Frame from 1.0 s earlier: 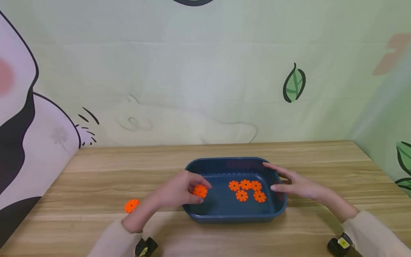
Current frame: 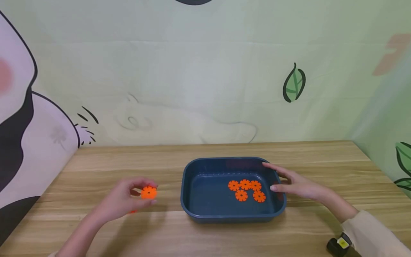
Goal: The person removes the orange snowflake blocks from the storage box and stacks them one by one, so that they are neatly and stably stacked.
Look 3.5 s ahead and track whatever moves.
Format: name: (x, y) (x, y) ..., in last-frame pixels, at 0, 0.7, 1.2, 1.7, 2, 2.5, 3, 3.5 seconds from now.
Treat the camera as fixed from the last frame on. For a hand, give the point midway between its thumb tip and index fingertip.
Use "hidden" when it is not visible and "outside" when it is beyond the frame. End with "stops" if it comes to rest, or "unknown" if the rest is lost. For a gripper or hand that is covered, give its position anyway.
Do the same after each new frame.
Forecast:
orange snowflake block: (149, 193) (132, 198) (130, 201) stops
left hand: (159, 190) (144, 193) (141, 197) (141, 199) (142, 199) (144, 195) (159, 188) (190, 183)

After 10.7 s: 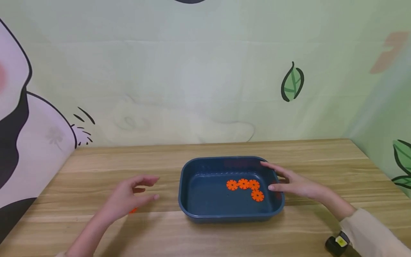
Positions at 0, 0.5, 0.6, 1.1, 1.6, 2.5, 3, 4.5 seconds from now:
orange snowflake block: (232, 185) (232, 185) (232, 185) (232, 185) (232, 185) (230, 199) (227, 197) (156, 191)
left hand: (161, 183) (196, 175) (202, 175) (228, 175) (233, 179) (230, 195) (227, 192) (162, 186)

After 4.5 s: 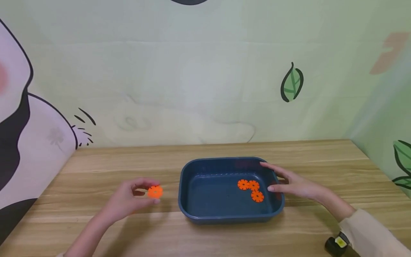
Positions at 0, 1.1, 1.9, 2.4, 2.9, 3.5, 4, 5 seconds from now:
orange snowflake block: (155, 191) (127, 201) (129, 204) stops
left hand: (162, 187) (136, 195) (137, 199) (136, 199) (148, 185) (202, 179) (241, 187) (254, 197)

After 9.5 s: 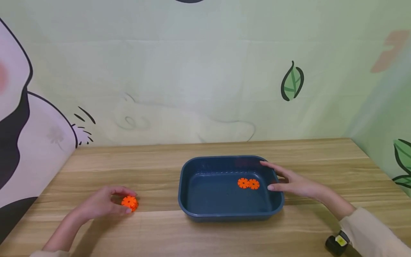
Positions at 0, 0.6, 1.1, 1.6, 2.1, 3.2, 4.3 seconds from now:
orange snowflake block: (243, 183) (243, 183) (243, 183) (243, 183) (243, 183) (244, 184) (240, 200)
left hand: (138, 198) (140, 191) (167, 180) (206, 171) (235, 169) (243, 185) (236, 195)

